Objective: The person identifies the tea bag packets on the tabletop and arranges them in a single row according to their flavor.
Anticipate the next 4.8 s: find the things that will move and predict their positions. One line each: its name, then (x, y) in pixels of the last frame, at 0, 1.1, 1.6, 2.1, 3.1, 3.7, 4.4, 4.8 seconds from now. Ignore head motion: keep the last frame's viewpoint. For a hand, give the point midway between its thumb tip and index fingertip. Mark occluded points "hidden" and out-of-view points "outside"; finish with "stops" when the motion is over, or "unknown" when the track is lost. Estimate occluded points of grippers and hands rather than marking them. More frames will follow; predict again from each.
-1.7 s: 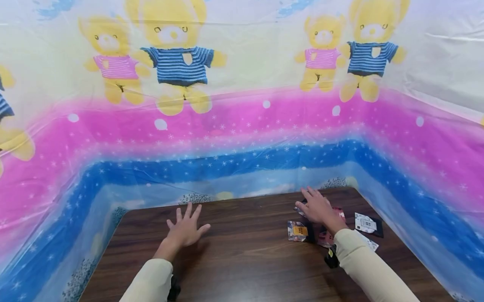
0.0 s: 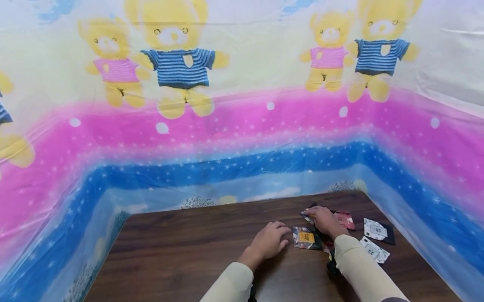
black tea packet with yellow label: (306, 238) (309, 242) (308, 242) (295, 240) (275, 237) (263, 236) (250, 237) (246, 236)
left hand: (283, 232) (303, 238) (300, 237) (289, 235) (268, 233) (259, 232) (248, 233) (244, 233)

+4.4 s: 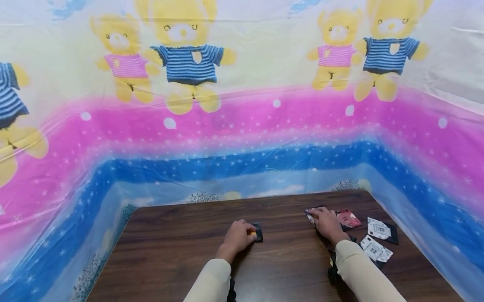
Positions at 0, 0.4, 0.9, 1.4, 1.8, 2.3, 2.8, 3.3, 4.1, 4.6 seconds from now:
black tea packet with yellow label: (254, 232) (250, 232) (234, 230) (221, 230) (214, 231) (201, 230) (194, 230) stops
black tea packet with yellow label: (315, 215) (315, 214) (315, 215) (314, 215) (315, 215) (315, 215) (313, 216) (313, 216) (309, 218) (303, 218)
left hand: (252, 229) (248, 229) (232, 227) (220, 226) (212, 227) (200, 227) (194, 227) stops
right hand: (303, 211) (303, 211) (303, 211) (302, 212) (302, 212) (302, 212) (301, 213) (301, 212) (296, 214) (291, 214)

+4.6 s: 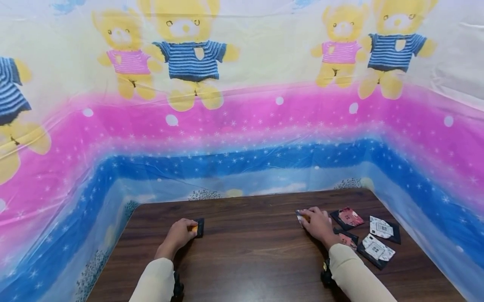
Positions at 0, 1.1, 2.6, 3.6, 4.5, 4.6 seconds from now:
black tea packet with yellow label: (305, 216) (287, 218) (257, 222) (232, 223) (221, 225) (221, 225)
right hand: (292, 212) (275, 213) (246, 217) (223, 221) (213, 221) (212, 220)

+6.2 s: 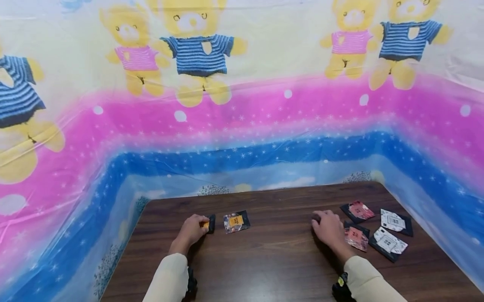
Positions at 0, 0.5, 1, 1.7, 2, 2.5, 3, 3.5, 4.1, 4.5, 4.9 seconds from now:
red and black tea packet: (356, 237) (353, 233) (349, 229) (342, 225) (337, 224) (328, 222) (317, 220) (307, 218) (299, 218) (291, 216) (283, 216)
right hand: (305, 213) (333, 220) (336, 223) (330, 221) (325, 220) (315, 218) (305, 216) (296, 214) (288, 214) (280, 213) (273, 212)

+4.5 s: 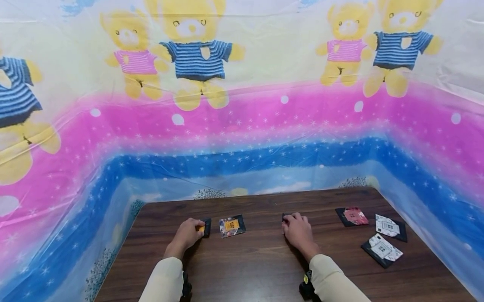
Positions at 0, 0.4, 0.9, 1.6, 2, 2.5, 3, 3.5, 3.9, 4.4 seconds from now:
red and black tea packet: (287, 221) (279, 221) (270, 220) (258, 220) (255, 220) (255, 220) (261, 221) stops
right hand: (276, 217) (269, 216) (260, 216) (250, 217) (247, 216) (247, 215) (267, 209) (302, 203) (325, 205) (335, 210)

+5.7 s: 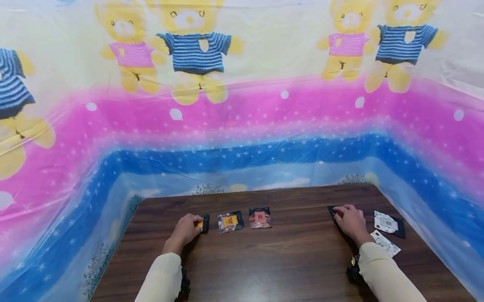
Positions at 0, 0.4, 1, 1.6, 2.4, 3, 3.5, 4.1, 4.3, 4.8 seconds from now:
red and black tea packet: (338, 213) (334, 213) (321, 214) (308, 215) (297, 216) (288, 216) (283, 215) (286, 215) stops
right hand: (325, 209) (321, 209) (309, 210) (298, 210) (286, 211) (279, 212) (273, 211) (284, 208) (296, 209) (329, 219)

